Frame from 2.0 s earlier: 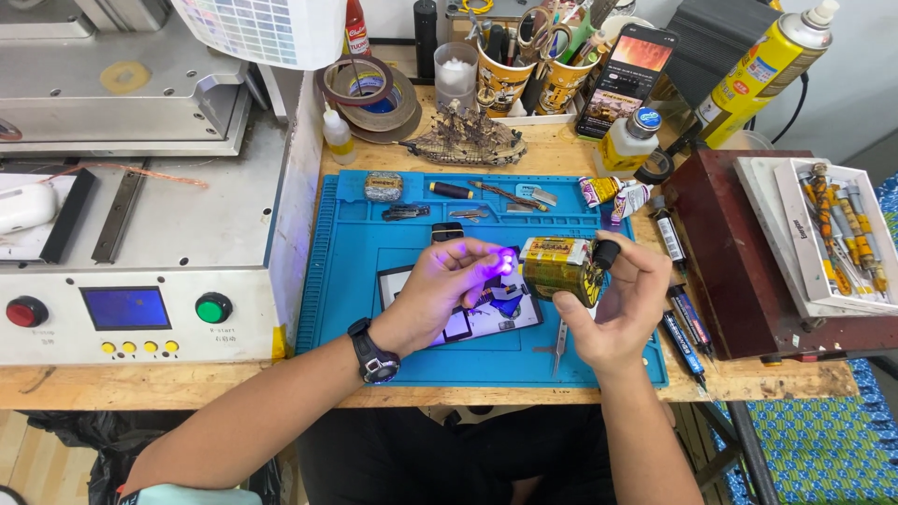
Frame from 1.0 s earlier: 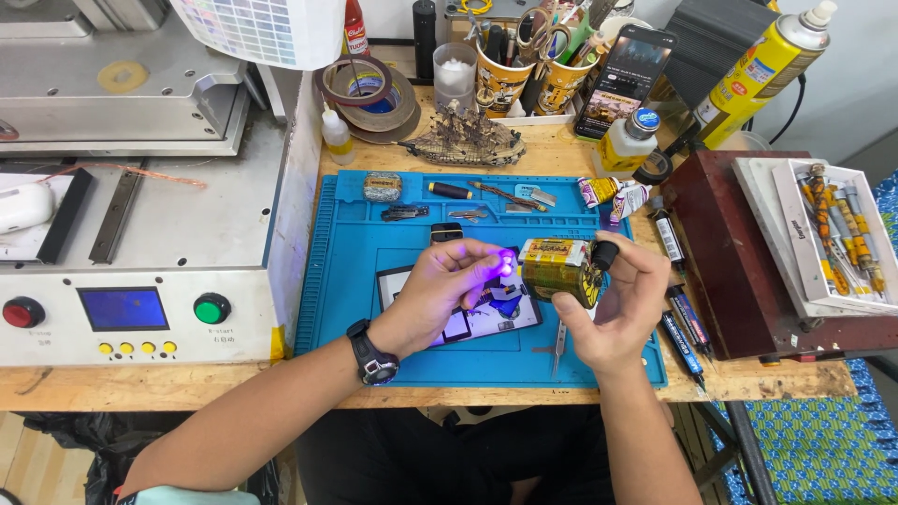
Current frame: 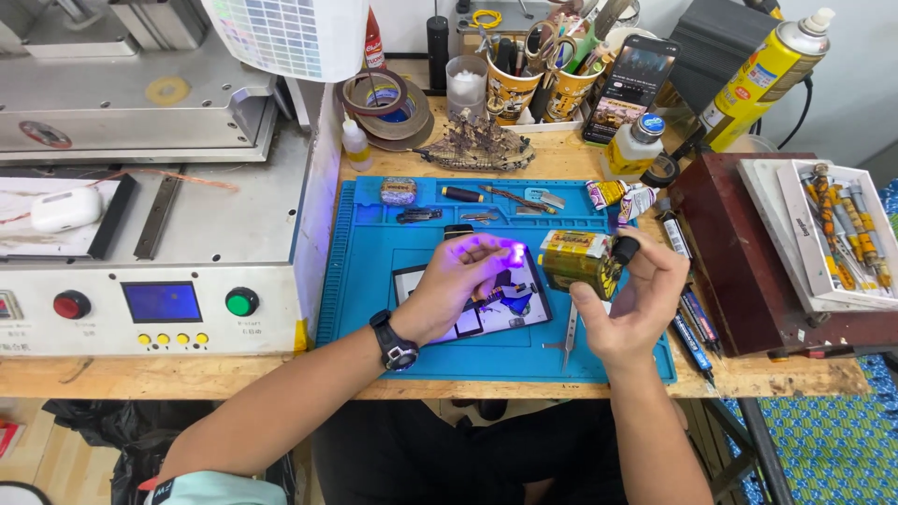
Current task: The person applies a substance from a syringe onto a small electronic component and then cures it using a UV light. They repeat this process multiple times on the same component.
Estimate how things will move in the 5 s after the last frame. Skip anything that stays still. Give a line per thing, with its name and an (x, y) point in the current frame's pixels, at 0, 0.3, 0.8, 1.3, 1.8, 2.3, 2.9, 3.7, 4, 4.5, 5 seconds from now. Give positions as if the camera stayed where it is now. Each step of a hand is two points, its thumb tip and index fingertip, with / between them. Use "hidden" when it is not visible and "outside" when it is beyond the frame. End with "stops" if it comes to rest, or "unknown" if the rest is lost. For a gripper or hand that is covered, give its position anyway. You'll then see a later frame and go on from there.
right hand: (570, 282)/(633, 237) (580, 277)/(639, 238) (573, 284)/(632, 242) (571, 284)/(627, 241) (570, 283)/(628, 241) (570, 285)/(626, 242) (568, 283)/(627, 241) (570, 284)/(628, 242) (567, 284)/(624, 240) (568, 285)/(624, 242) (575, 268)/(672, 199)

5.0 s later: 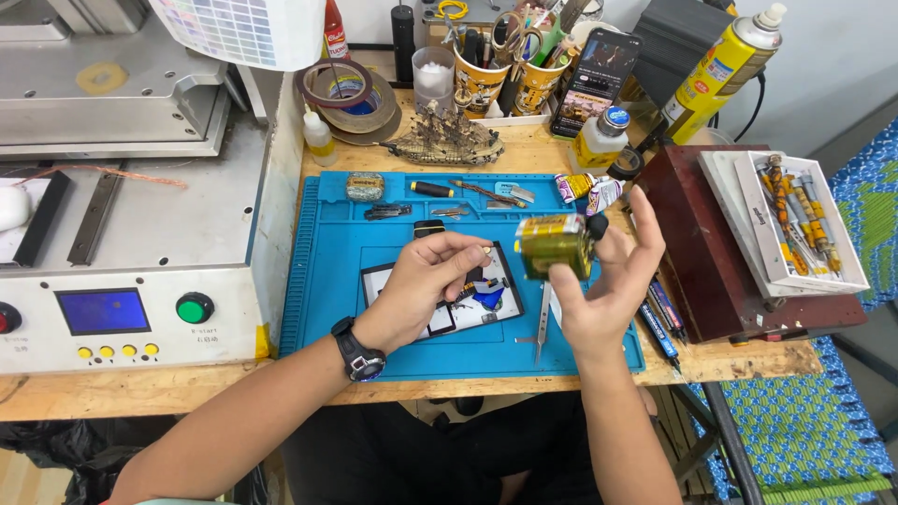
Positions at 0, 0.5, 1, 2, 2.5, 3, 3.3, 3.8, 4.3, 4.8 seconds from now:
small round gold electronic component: (487, 252) (487, 281) (520, 406) (540, 433) (537, 433) (538, 445) (537, 452) (532, 448) (532, 453) (513, 466)
left hand: (480, 246)/(489, 239) (486, 283)/(488, 269) (520, 405)/(513, 400) (542, 437)/(532, 425) (506, 424)/(488, 428) (524, 447)/(518, 405) (536, 454)/(545, 433) (533, 453)/(532, 438) (535, 462)/(530, 444) (524, 469)/(516, 461)
right hand: (547, 264)/(641, 193) (546, 235)/(593, 206) (582, 380)/(579, 374) (546, 433)/(559, 409) (545, 430)/(560, 411) (543, 442)/(559, 405) (541, 452)/(556, 408) (549, 446)/(551, 402) (534, 452)/(540, 403) (672, 351)/(689, 328)

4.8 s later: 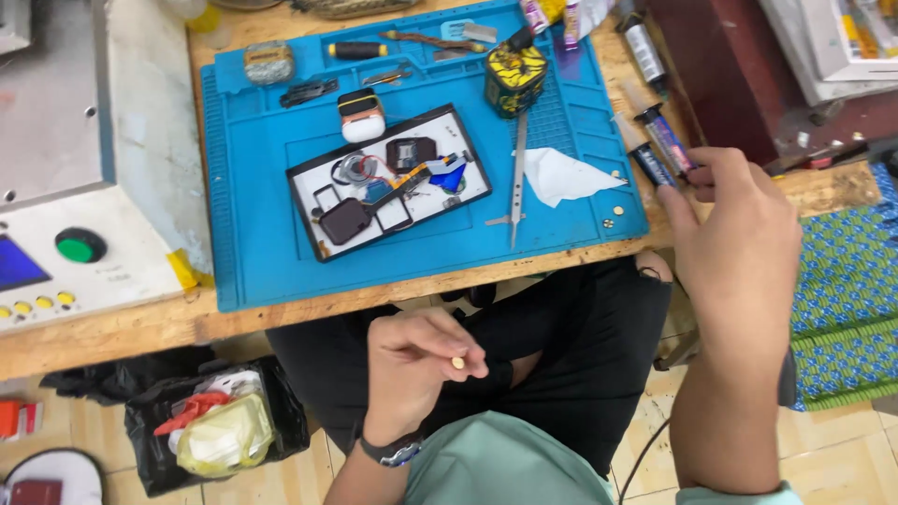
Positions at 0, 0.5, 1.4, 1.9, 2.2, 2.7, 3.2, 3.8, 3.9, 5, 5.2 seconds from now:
small round gold electronic component: (457, 362) (468, 369) (494, 395) (490, 397) (490, 396) stops
black syringe with blue and white label: (651, 164) (719, 179) (660, 364) (664, 373) (666, 374) (657, 374) (649, 368) (656, 366) (653, 366) (640, 361) (636, 361)
left hand: (470, 363)/(461, 356) (477, 379)/(472, 361) (496, 408)/(499, 385) (492, 407)/(499, 385) (490, 406)/(497, 385) (492, 408)/(496, 383) (489, 406)/(494, 383) (489, 405)/(491, 379) (488, 404)/(490, 379) (487, 411)/(485, 377) (487, 411)/(485, 377)
right hand: (667, 197)/(689, 162) (698, 228)/(712, 187) (633, 400)/(796, 339) (620, 393)/(803, 353) (628, 389)/(795, 367) (622, 382)/(766, 353) (695, 381)/(711, 330) (641, 384)/(774, 352) (737, 370)/(623, 368) (717, 379)/(623, 349) (713, 369)/(609, 354)

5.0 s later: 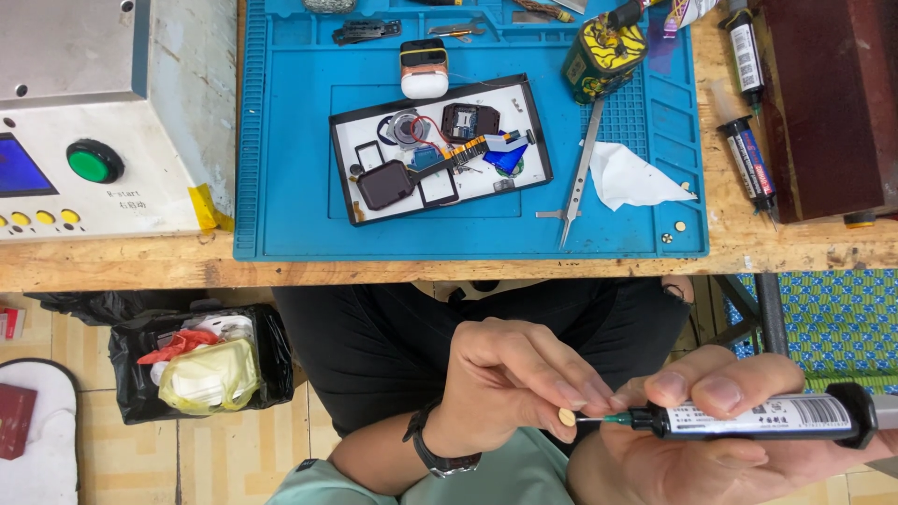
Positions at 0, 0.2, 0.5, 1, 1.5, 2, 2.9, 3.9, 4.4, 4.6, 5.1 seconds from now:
right hand: (848, 455)/(726, 395) (855, 446)/(708, 398) (863, 442)/(706, 403) (777, 442)/outside (860, 444)/(708, 401) (863, 440)/(713, 403) (846, 447)/(890, 411) (844, 452)/outside (838, 445)/(818, 393) (854, 444)/(766, 397) (833, 458)/(803, 402)

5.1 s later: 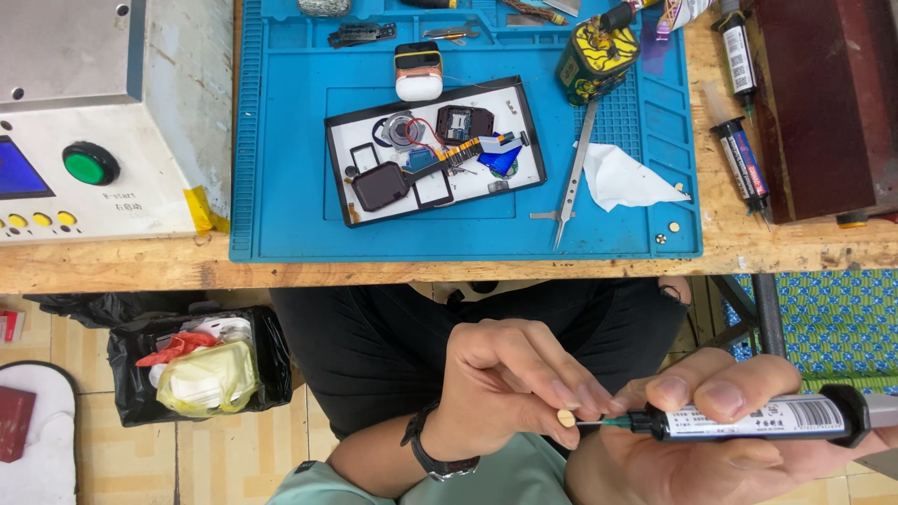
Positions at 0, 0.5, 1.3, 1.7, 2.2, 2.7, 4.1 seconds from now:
right hand: (824, 456)/(794, 401) (846, 445)/(735, 397) (835, 465)/outside (824, 466)/outside (837, 467)/outside (772, 435)/outside (848, 467)/outside

